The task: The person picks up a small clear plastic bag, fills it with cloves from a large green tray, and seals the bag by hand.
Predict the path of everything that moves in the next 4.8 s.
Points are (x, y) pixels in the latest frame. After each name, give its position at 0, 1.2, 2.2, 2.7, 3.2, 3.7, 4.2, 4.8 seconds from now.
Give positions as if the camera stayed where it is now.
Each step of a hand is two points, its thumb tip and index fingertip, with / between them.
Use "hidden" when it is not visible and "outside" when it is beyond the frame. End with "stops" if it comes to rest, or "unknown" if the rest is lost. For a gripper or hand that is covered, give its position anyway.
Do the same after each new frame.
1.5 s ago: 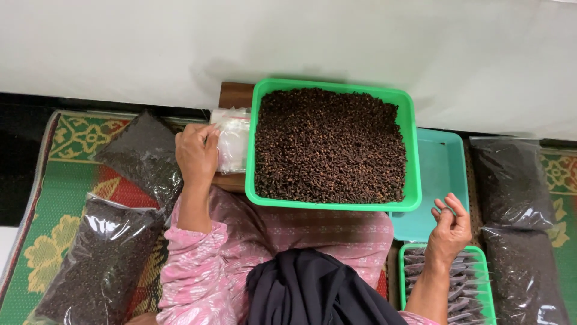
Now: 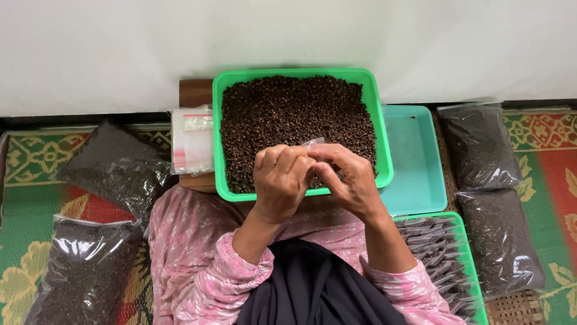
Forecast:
small clear plastic bag: (312, 148) (320, 144) (280, 122) (236, 131) (227, 140) (280, 92) (284, 96) (301, 99)
left hand: (323, 158)/(313, 162) (325, 155)/(322, 123) (306, 118)/(291, 116) (258, 120)/(246, 119) (253, 129)/(239, 132) (304, 93)/(290, 87) (307, 98)/(293, 93) (313, 108)/(298, 104)
right hand: (313, 164)/(307, 154) (314, 158)/(309, 150) (355, 93)/(346, 72) (318, 90)/(322, 80) (254, 103)/(251, 84) (314, 136)/(308, 116) (304, 144)/(300, 112) (321, 112)/(315, 98)

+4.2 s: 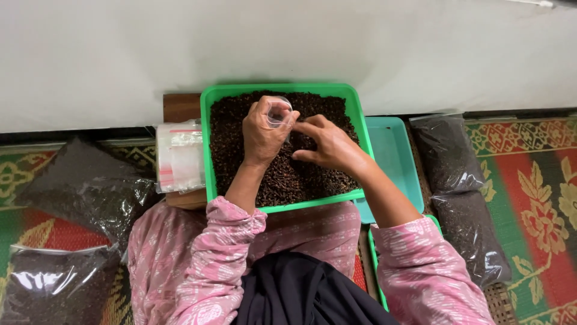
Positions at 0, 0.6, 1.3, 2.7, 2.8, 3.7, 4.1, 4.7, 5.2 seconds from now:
small clear plastic bag: (279, 112) (294, 114) (292, 116) stops
left hand: (301, 114)/(288, 109) (305, 123)/(291, 120) (303, 127)/(291, 120) stops
right hand: (296, 158)/(291, 127) (320, 127)/(314, 114) (311, 111)/(300, 93) (319, 161)/(312, 154) (324, 152)/(319, 144) (350, 116)/(340, 109) (352, 146)/(340, 132) (323, 184)/(316, 143) (316, 167)/(309, 156)

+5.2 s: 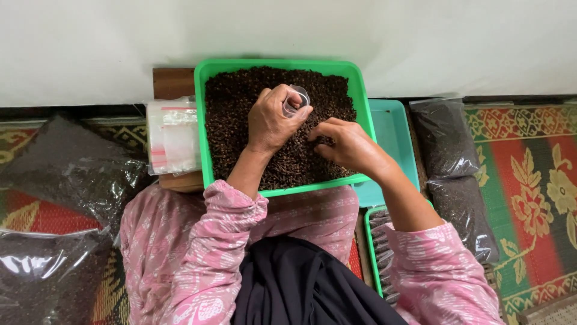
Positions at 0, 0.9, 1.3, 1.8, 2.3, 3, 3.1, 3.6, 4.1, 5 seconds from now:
small clear plastic bag: (296, 101) (298, 103) (298, 103) (333, 96) (341, 96) (334, 102) (334, 105) (320, 103) (306, 116) (302, 117)
left hand: (309, 110)/(297, 104) (316, 111)/(299, 101) (318, 111)/(298, 88) (318, 136)/(311, 87) (320, 108)/(316, 66) (311, 109)/(324, 95) (312, 109)/(326, 92) (350, 130)/(301, 69) (322, 121)/(305, 111) (323, 121)/(304, 118)
right hand: (319, 152)/(313, 141) (335, 94)/(326, 79) (310, 119)/(308, 96) (350, 86)/(344, 87) (363, 84)/(357, 85) (359, 98)/(355, 86) (350, 100)/(349, 95) (328, 101)/(330, 100) (335, 107)/(330, 94) (338, 132)/(336, 123)

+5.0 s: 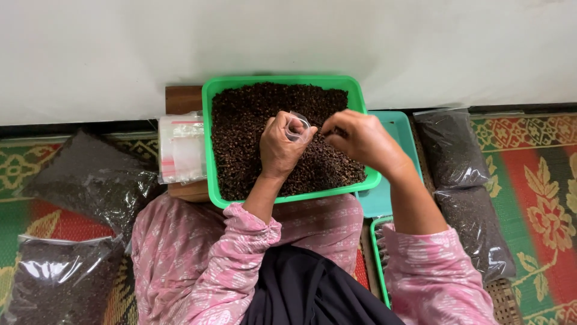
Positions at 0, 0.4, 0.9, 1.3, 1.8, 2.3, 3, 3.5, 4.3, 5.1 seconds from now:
right hand: (330, 141)/(328, 132) (305, 123)/(301, 114) (349, 140)/(340, 112) (347, 180)/(344, 150) (317, 170)/(312, 145) (334, 142)/(329, 130) (329, 120)/(320, 109) (311, 154)/(314, 144) (332, 129)/(329, 125) (315, 169)/(312, 150)

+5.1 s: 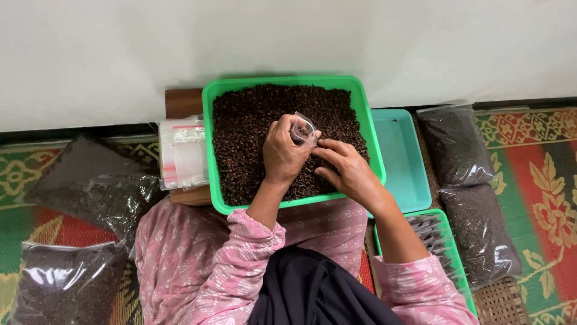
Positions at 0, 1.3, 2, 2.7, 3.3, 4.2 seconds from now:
small clear plastic bag: (303, 130) (304, 130) (303, 130) (323, 124) (334, 128) (335, 133)
left hand: (318, 134)/(302, 127) (315, 134)/(303, 126) (318, 133)/(304, 128) (328, 146)/(316, 105) (338, 157)/(337, 124) (340, 164)/(343, 135)
right hand: (317, 172)/(314, 152) (323, 147)/(319, 131) (321, 132)/(321, 125) (345, 112)/(339, 109) (346, 136)/(342, 119) (361, 136)/(362, 132)

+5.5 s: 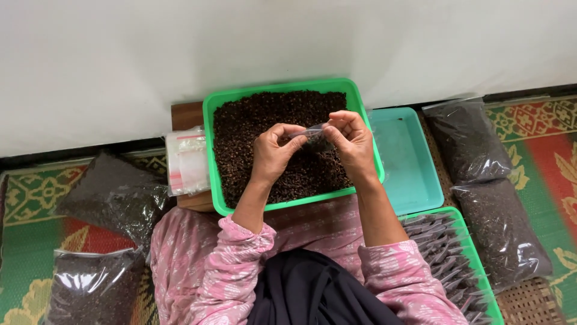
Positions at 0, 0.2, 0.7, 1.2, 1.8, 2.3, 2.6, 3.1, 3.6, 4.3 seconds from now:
small clear plastic bag: (313, 138) (315, 138) (315, 141) (313, 149) (306, 156) (310, 157) (311, 159) (310, 162) (312, 166) (311, 161)
left hand: (307, 140)/(303, 132) (308, 131)/(306, 130) (307, 129)/(307, 132) (306, 141)/(304, 143) (300, 147)/(299, 150) (304, 151)/(302, 152) stops
right hand: (326, 128)/(333, 114) (330, 128)/(338, 114) (327, 132)/(334, 115) (325, 142)/(334, 130) (316, 150)/(325, 133) (319, 152)/(328, 137) (316, 156)/(323, 139) (316, 154)/(324, 146) (313, 159)/(321, 145) (316, 157)/(324, 138)

